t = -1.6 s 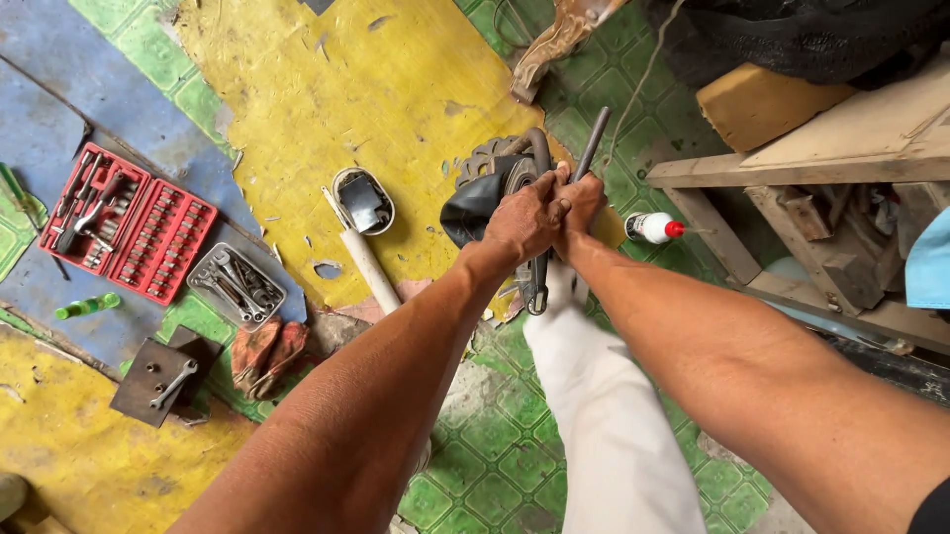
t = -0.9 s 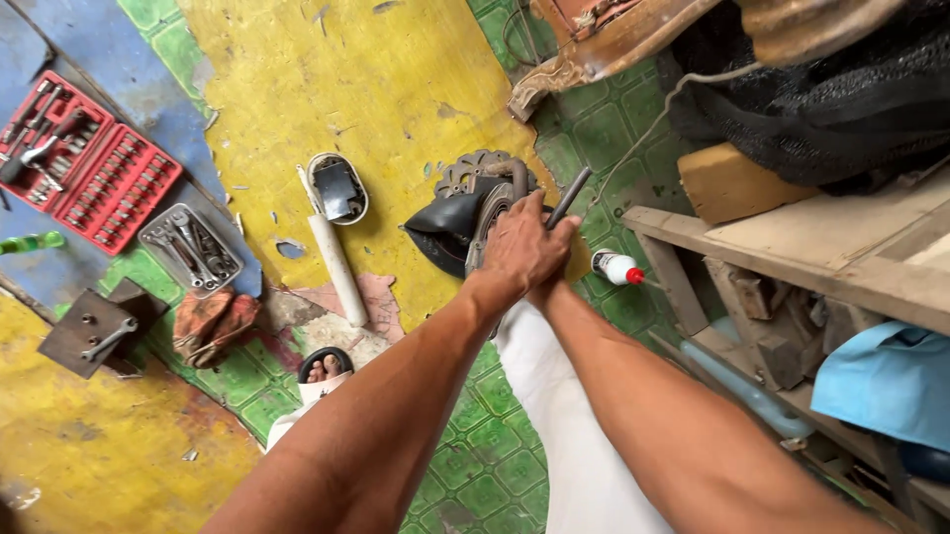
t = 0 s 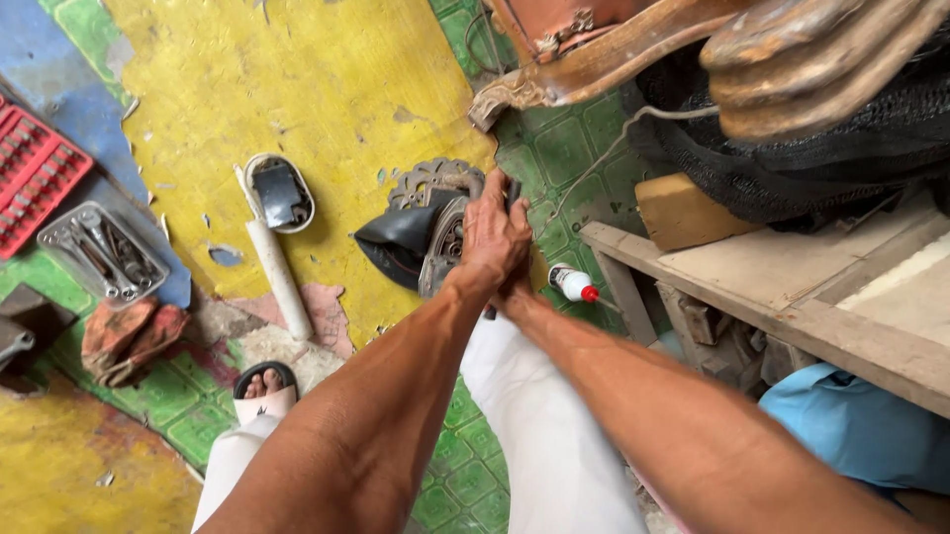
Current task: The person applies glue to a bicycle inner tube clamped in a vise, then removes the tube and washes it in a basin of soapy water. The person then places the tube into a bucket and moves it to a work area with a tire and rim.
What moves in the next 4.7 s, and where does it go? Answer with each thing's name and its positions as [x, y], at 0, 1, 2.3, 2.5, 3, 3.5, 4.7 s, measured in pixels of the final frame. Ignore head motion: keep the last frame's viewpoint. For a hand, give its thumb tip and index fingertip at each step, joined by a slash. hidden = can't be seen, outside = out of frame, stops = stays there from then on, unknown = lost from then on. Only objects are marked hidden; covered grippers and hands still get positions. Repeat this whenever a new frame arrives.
metal T-handle press screw: [508, 230] [491, 242] [496, 201] [497, 205] [512, 221] [525, 199] [514, 234]
old clothes iron: [448, 252] [448, 252] [465, 243] [464, 233] [487, 226] [485, 220] [493, 215]
left hand: [519, 201]/[505, 182] [470, 245]/[466, 238] [469, 298]/[440, 281] [485, 282]/[457, 264] [483, 272]/[465, 252] [478, 264]/[465, 257] [493, 258]/[477, 250]
right hand: [479, 237]/[468, 233] [482, 220]/[471, 225] [520, 249]/[520, 189] [524, 243]/[497, 186] [482, 208]/[509, 199] [541, 198]/[556, 231] [502, 256]/[529, 253]

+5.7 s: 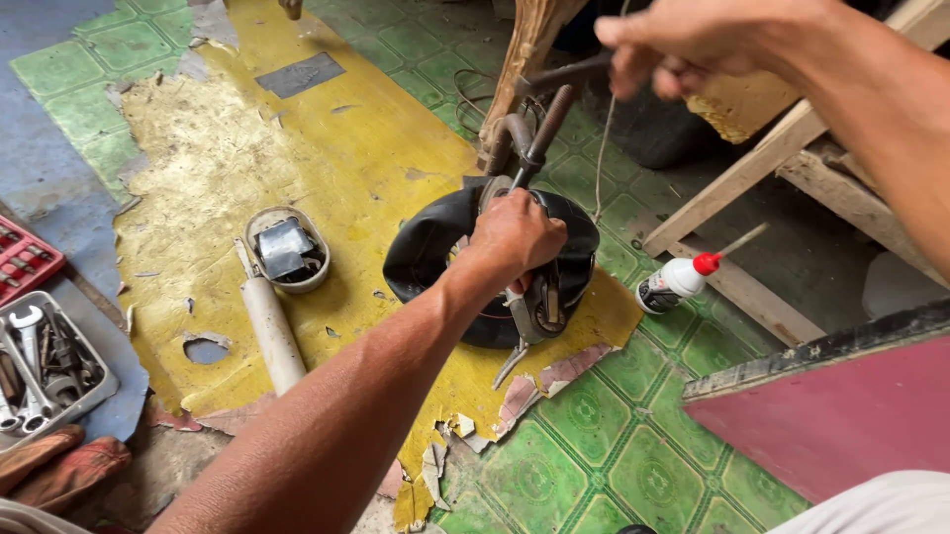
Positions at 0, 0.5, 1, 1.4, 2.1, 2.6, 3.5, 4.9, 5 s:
old clothes iron: [527, 270] [527, 268] [528, 270] [527, 268] [525, 266] [524, 268] [524, 271] [544, 283] [551, 284]
left hand: [551, 221]/[524, 231] [552, 224]/[524, 232] [549, 225]/[521, 229] [553, 224]/[522, 236] [554, 225]/[521, 233] [553, 227]/[519, 239] [554, 229]/[521, 247] [580, 238]/[548, 280] [589, 240]/[554, 281]
right hand: [612, 30]/[624, 78] [559, 38]/[559, 83] [524, 18]/[551, 33] [590, 33]/[619, 87] [557, 2]/[581, 52] [588, 39]/[622, 79] unknown

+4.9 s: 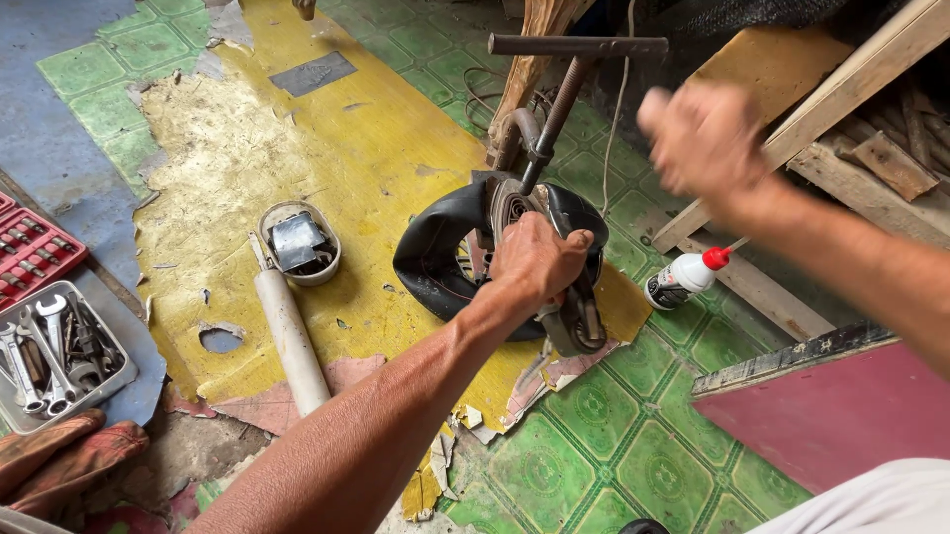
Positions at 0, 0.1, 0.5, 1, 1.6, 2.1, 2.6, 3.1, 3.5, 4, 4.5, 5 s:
black rubber inner tube: [482, 255] [482, 255] [482, 255] [482, 255] [501, 259] [497, 277] [472, 361] [456, 375] [456, 336] [470, 312] [459, 311] [453, 311]
old clothes iron: [552, 274] [559, 276] [585, 284] [645, 292] [686, 236] [684, 212] [641, 229] [587, 274] [591, 286] stops
piece of silver foil: hidden hidden [519, 196] [519, 196] [519, 196] [534, 214] [550, 254] [547, 289] [556, 261] [568, 215] [559, 208] [600, 213]
left hand: [588, 231]/[556, 274] [597, 233]/[562, 275] [619, 267]/[600, 291] [585, 249]/[572, 269] [482, 238]/[454, 189] [482, 241]/[484, 233] [467, 300]/[485, 285] [457, 290]/[479, 278] [468, 258]/[482, 241] [469, 237]/[487, 210] [462, 238]/[481, 210] [440, 242]/[460, 208]
right hand: [646, 104]/[658, 137] [609, 177]/[620, 199] [581, 242]/[596, 267] [633, 243]/[640, 270] [685, 189]/[689, 216] [681, 162]/[687, 188] [634, 185]/[644, 207] [564, 230]/[573, 253] [573, 209]/[569, 210] [573, 215]/[556, 179] [587, 210]/[582, 213] [626, 212]/[630, 221]

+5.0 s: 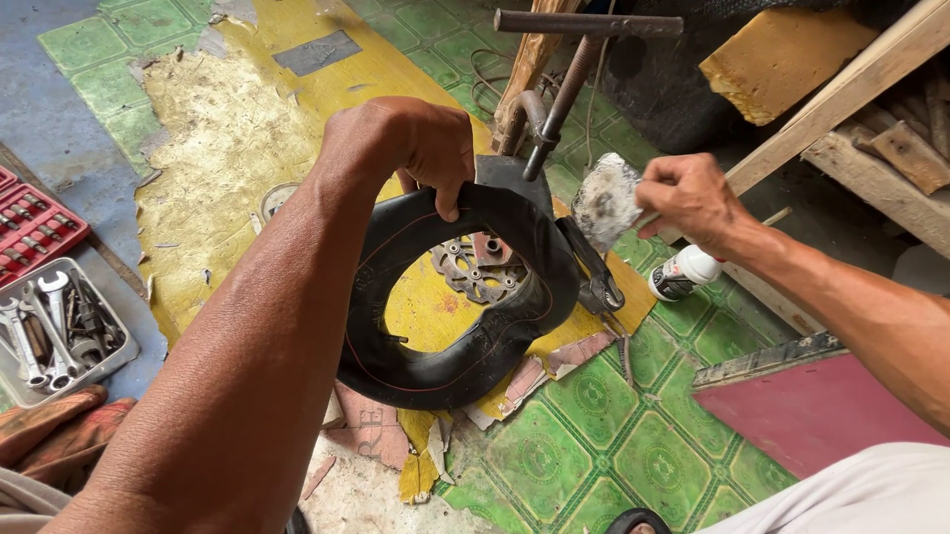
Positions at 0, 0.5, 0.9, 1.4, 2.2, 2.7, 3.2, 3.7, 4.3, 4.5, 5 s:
black rubber inner tube: [453, 297] [474, 263] [659, 93] hidden hidden hidden hidden hidden hidden hidden hidden
piece of silver foil: [606, 200] [504, 266] hidden hidden hidden hidden hidden hidden hidden hidden hidden
left hand: [441, 226]/[463, 192] [470, 203]/[478, 187] [573, 60]/[576, 27] unknown
right hand: [633, 200]/[636, 210] [584, 269]/[585, 219] [856, 71]/[821, 62] unknown

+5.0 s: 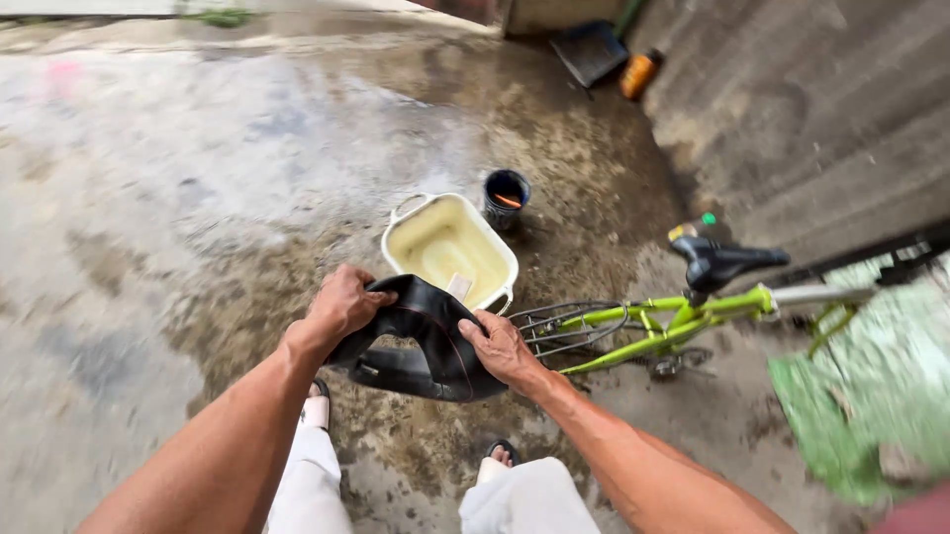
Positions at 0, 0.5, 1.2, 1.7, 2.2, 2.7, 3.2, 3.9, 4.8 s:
black rubber inner tube: [416, 341] [402, 308] [414, 287] stops
left hand: [394, 297]/[374, 294] [402, 272]/[398, 262] [430, 253]/[418, 243] [433, 271]/[434, 250] [434, 266]/[415, 265] [435, 266]/[436, 244] [424, 253]/[430, 252] [434, 272]/[441, 250] [436, 266]/[423, 263]
right hand: [462, 323]/[462, 321] [440, 298]/[444, 299] [449, 275]/[460, 275] [448, 279]/[451, 270] [448, 278]/[452, 273] [459, 277]/[462, 285] [453, 281]/[460, 284] [436, 280]/[449, 280] [440, 278]/[449, 276]

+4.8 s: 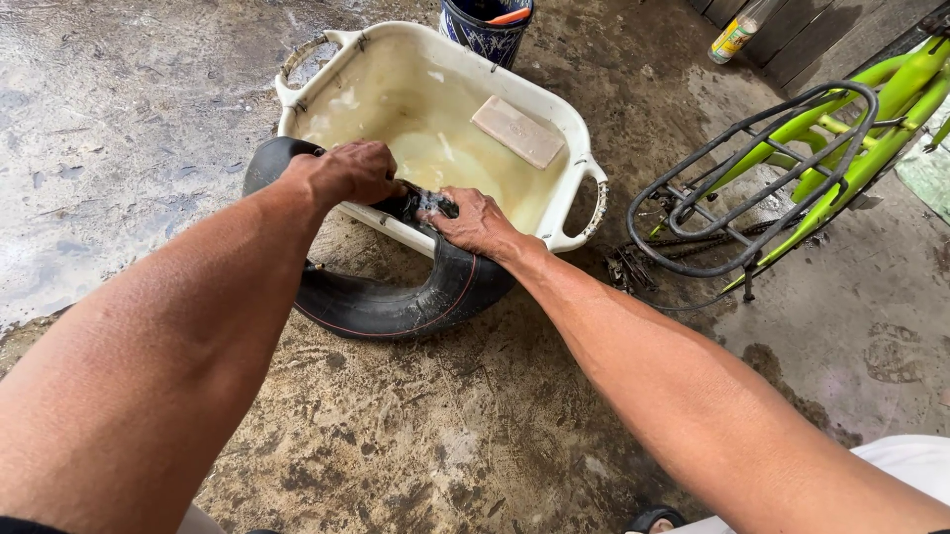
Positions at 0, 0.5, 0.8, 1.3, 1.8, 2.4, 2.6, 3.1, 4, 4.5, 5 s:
black rubber inner tube: [380, 248] [380, 245] [379, 249] [378, 245] [378, 246] [382, 246] [384, 245] [387, 247] [402, 240] stops
left hand: [410, 191]/[382, 197] [398, 203]/[391, 183] [417, 200]/[388, 200] [408, 198]/[390, 188] [421, 181]/[388, 201] [409, 177]/[378, 199] [409, 184]/[375, 201] [406, 195]/[379, 195] [437, 136]/[407, 161] [442, 125]/[418, 144] [440, 173]/[407, 184]
right hand: [425, 213]/[436, 209] [429, 212]/[448, 182] [448, 210]/[451, 193] [442, 195]/[452, 190] [442, 198]/[451, 200] [453, 213]/[443, 211] [447, 208]/[443, 217] [448, 204]/[446, 228] [437, 168]/[439, 164] [440, 160]/[439, 181] [437, 178]/[426, 172]

